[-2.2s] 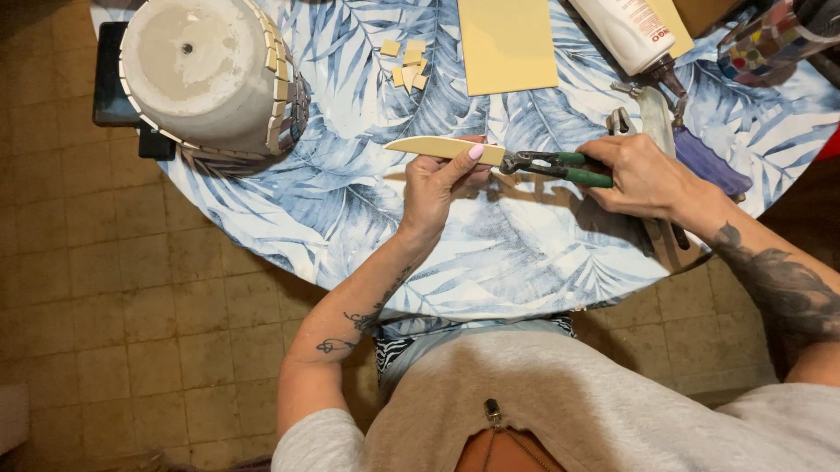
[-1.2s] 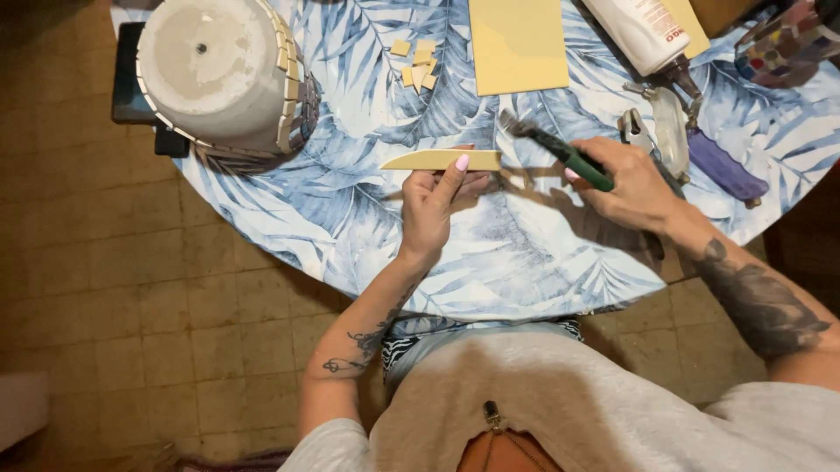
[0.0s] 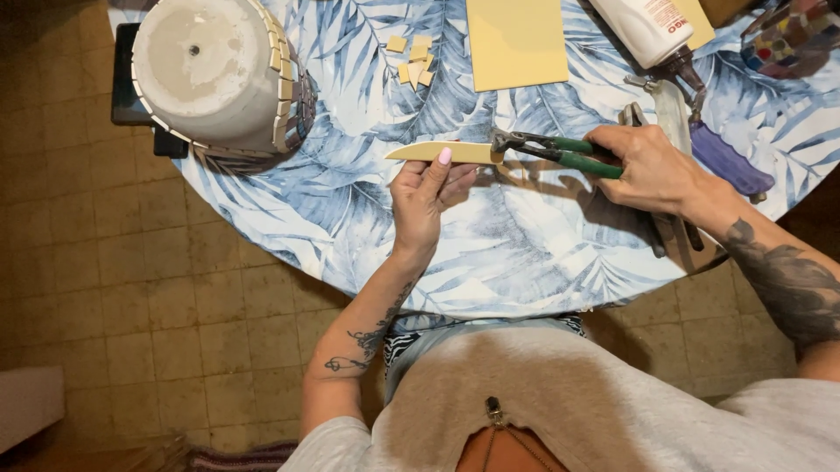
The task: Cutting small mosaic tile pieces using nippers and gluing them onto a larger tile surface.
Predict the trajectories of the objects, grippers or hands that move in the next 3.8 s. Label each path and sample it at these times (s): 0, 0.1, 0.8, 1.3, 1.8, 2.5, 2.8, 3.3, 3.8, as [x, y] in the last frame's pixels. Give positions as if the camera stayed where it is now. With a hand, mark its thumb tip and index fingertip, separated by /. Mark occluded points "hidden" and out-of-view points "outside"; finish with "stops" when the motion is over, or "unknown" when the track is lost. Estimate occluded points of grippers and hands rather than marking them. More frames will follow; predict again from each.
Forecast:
tapered yellow tile strip: [442, 152] [436, 154] [448, 158] [450, 157] [450, 159] [454, 158] stops
left hand: [445, 153]/[457, 147] [445, 155]/[457, 147] [460, 163]/[467, 152] [449, 160]/[455, 146] [455, 162]/[450, 153] [461, 159]/[455, 159] [449, 154]/[450, 145] stops
right hand: [584, 163]/[603, 164] [588, 160]/[603, 162] [608, 169]/[584, 133] [599, 171]/[597, 159] [596, 166]/[581, 142] [591, 174]/[581, 149] [592, 169]/[588, 151] [593, 156]/[594, 142] [585, 155]/[580, 131]

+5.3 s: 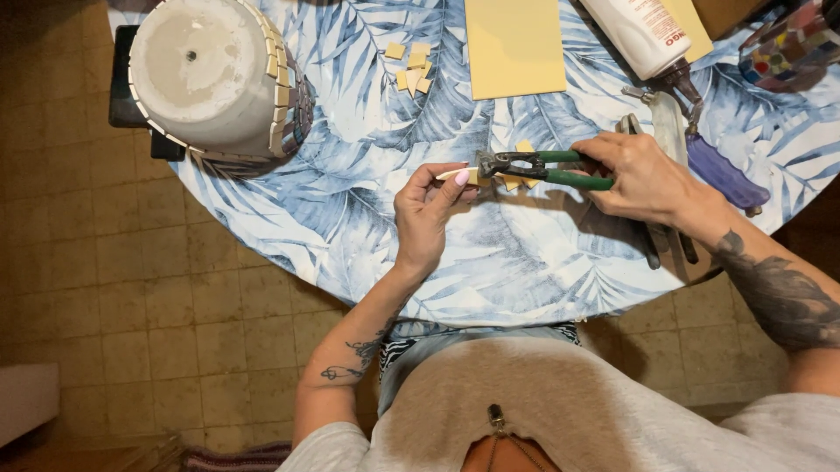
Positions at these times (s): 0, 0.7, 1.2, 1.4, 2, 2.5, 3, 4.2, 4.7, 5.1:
green-handled tile nippers: [539, 167] [543, 164] [560, 156] [561, 156] [553, 170] [554, 175] [558, 169] [620, 158] [626, 165] [625, 188]
tapered yellow tile strip: [458, 174] [462, 170] [459, 169] [477, 176] [490, 183] [491, 182] [483, 186] hidden [436, 19] [436, 19]
left hand: [462, 178]/[463, 166] [455, 174]/[450, 171] [468, 178]/[461, 141] [481, 181]/[477, 178] [490, 185]/[487, 177] [493, 187]/[493, 179] [488, 190]/[487, 180] [462, 151]/[457, 137] [498, 143]/[498, 124] [475, 228]/[477, 216]
right hand: [580, 176]/[572, 154] [586, 178]/[578, 153] [609, 177]/[595, 136] [612, 181]/[599, 135] [612, 188]/[592, 142] [601, 179]/[601, 173] [598, 173]/[612, 173] [606, 203]/[598, 207] [611, 201]/[579, 192] [589, 212]/[579, 196]

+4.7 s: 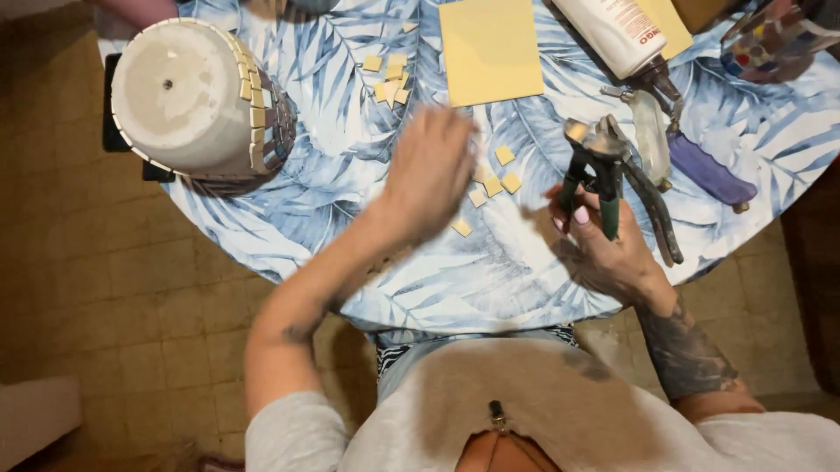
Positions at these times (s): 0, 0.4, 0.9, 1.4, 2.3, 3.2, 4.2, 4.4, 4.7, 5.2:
green-handled tile nippers: [593, 170] [593, 194] [567, 172] [558, 179] [533, 187] [534, 191] stops
small yellow tile piece: [461, 227] [456, 233] [461, 198] [461, 192] [457, 191] [460, 199] stops
left hand: [469, 152]/[469, 134] [453, 237]/[454, 225] [464, 206]/[467, 178] [464, 197]/[459, 185] [452, 196]/[453, 177] [458, 201]/[460, 186] [464, 204]/[461, 193] stops
right hand: [580, 207]/[551, 198] [558, 220]/[549, 203] [568, 186]/[564, 186] [575, 196]/[560, 179] [573, 200]/[559, 169] [568, 191]/[579, 180] [567, 198]/[564, 175] [567, 197]/[570, 185] [566, 197]/[573, 193] [559, 206]/[561, 182]

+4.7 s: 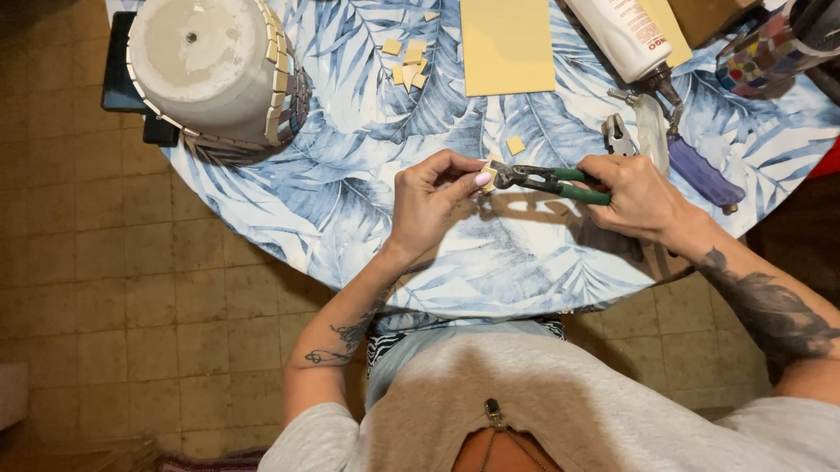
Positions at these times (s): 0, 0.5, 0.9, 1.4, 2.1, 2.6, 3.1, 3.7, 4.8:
green-handled tile nippers: [550, 182] [548, 182] [548, 182] [550, 183] [550, 185] [553, 187] [553, 185] [551, 185] [570, 163]
small yellow tile piece: [488, 174] [488, 174] [489, 174] [488, 173] [490, 174] [497, 176] [497, 171] [492, 175] [400, 171]
left hand: [492, 177]/[485, 165] [491, 175]/[486, 162] [492, 177]/[486, 164] [493, 176]/[485, 163] [493, 176]/[485, 164] [501, 177]/[494, 166] [501, 175]/[491, 164] [494, 175]/[488, 165] [492, 198]/[477, 179]

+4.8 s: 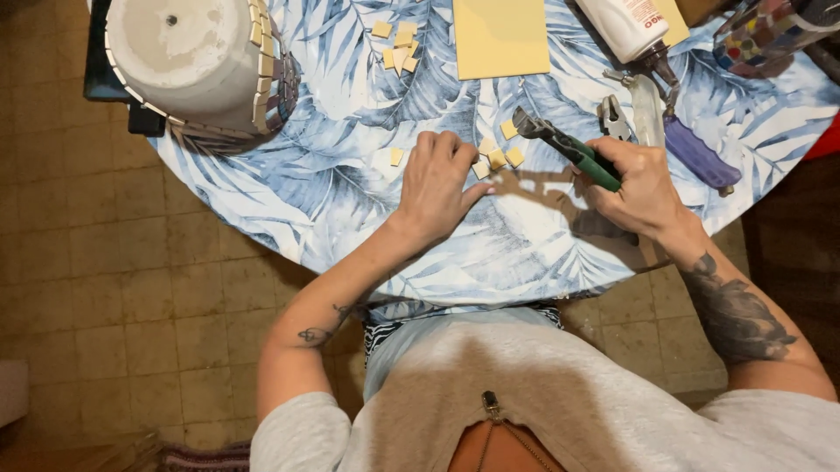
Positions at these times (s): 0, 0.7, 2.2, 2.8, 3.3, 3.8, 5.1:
green-handled tile nippers: [566, 146] [569, 148] [547, 153] [547, 155] [548, 157] [551, 159] [554, 146]
small yellow tile piece: [480, 169] [477, 142] [484, 149] [481, 152] [484, 154] [486, 156] [384, 153]
left hand: [487, 183]/[471, 164] [482, 144]/[487, 137] [483, 149]/[481, 142] [481, 153]/[479, 146] [484, 154]/[483, 147] [484, 157]/[484, 149] [379, 143]/[382, 142]
right hand: [578, 170]/[578, 160] [589, 170]/[586, 156] [578, 161]/[580, 140] [577, 161]/[591, 152] [578, 164]/[576, 138] [580, 160]/[606, 163] [588, 164]/[583, 144]

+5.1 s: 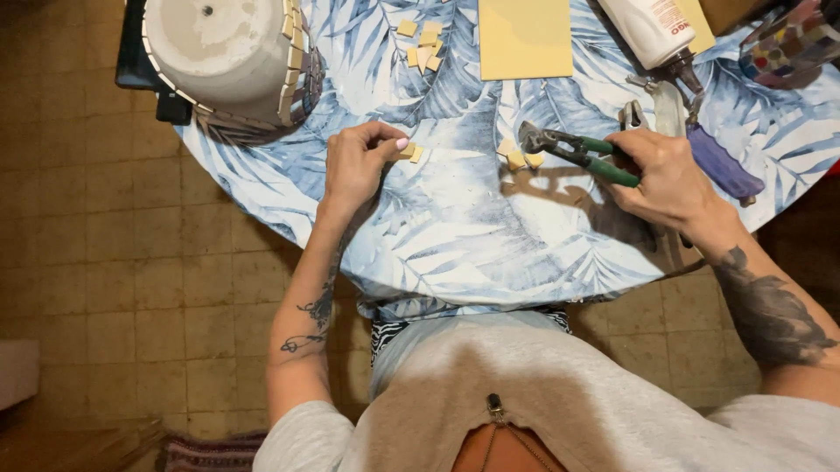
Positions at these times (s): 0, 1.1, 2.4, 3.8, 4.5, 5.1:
green-handled tile nippers: [576, 149] [590, 147] [564, 161] [562, 163] stops
small yellow tile piece: [505, 147] [514, 152] [497, 155] [500, 159] [504, 161] [505, 165]
left hand: [402, 140]/[405, 139] [510, 157]/[505, 153] [494, 156]/[501, 145] [501, 159]/[499, 154] [505, 161]/[503, 155] [507, 164]/[504, 160]
right hand: [611, 169]/[606, 149] [617, 166]/[615, 145] [605, 173]/[599, 145] [591, 172]/[604, 159] [605, 179]/[597, 150] [606, 179]/[598, 150]

